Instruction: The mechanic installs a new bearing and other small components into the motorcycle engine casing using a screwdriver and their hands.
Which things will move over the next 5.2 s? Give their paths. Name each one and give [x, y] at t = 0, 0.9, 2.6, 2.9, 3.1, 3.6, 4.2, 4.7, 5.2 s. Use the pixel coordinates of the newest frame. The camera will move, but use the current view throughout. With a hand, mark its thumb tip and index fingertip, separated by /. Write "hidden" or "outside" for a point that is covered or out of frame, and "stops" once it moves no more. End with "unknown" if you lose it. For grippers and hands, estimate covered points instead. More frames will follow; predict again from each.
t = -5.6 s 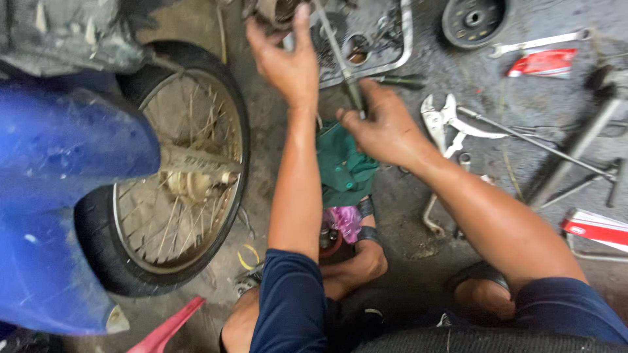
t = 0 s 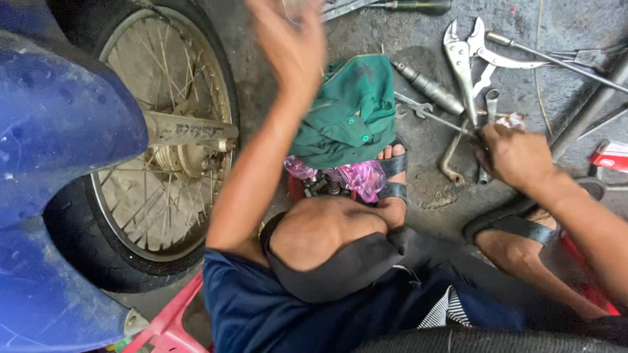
long screwdriver with dark green handle: [459, 127] hidden hidden hidden hidden hidden [491, 144] stops
green cloth rag: [345, 110] [306, 111] hidden [322, 122] [319, 96] stops
pink plastic bag: [348, 176] [348, 176] [348, 176] [348, 176] [348, 176] [325, 175] [265, 155] [280, 187] [280, 187]
right hand: [481, 153]/[490, 140] [376, 140]/[362, 122] unknown

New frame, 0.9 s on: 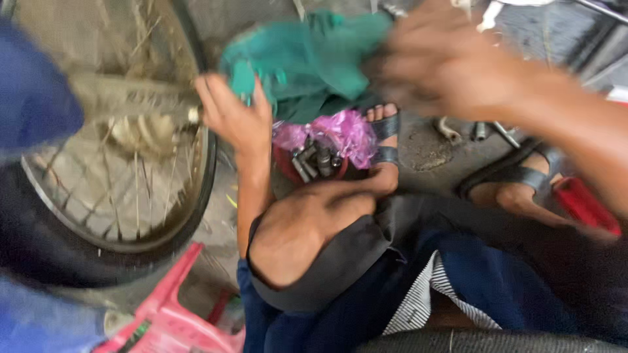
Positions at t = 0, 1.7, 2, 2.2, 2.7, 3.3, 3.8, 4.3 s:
green cloth rag: [299, 64] hidden [314, 78] [312, 45] stops
pink plastic bag: [334, 135] [334, 135] [334, 135] [334, 135] [319, 140] [250, 120] [274, 158] [274, 158]
left hand: [246, 78]/[227, 88] [353, 211]/[347, 201] [346, 224]/[341, 218] [326, 210]/[328, 212] [297, 115]/[293, 117] [242, 157]/[226, 166] [378, 98]/[379, 75] [366, 60]/[361, 8]

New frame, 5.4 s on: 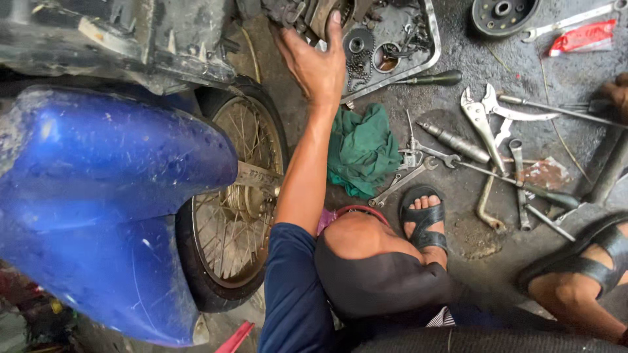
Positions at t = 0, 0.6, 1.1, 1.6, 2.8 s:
green-handled pointed pliers: [603, 106] [570, 89] [540, 74] [396, 63] [365, 70]
left hand: [335, 23]/[290, 23] [329, 29]/[278, 16] [330, 37]/[290, 28] [330, 40]/[300, 33] [327, 42]/[300, 38]

